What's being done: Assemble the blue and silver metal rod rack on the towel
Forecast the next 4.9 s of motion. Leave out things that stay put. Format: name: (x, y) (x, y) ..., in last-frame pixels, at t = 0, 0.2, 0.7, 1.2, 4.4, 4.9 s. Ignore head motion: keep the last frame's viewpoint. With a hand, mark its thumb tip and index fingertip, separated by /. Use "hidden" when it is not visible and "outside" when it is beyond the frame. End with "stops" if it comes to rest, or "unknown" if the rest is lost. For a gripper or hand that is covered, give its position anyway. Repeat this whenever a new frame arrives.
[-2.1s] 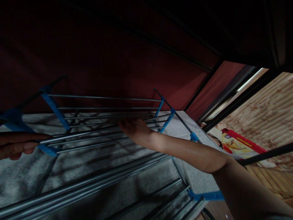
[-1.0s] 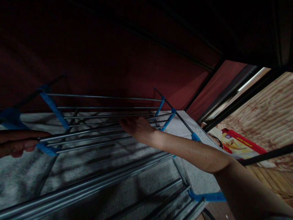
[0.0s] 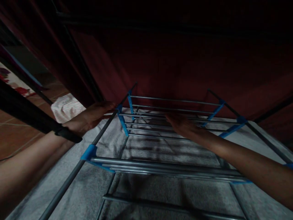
left hand: (118, 105)/(118, 104) (123, 111)/(123, 109) (122, 108)/(122, 108) unknown
right hand: (171, 122)/(164, 117) (170, 121)/(164, 115) (170, 121)/(164, 116) (169, 120)/(164, 115) (163, 131)/(159, 125) (161, 128)/(158, 125)

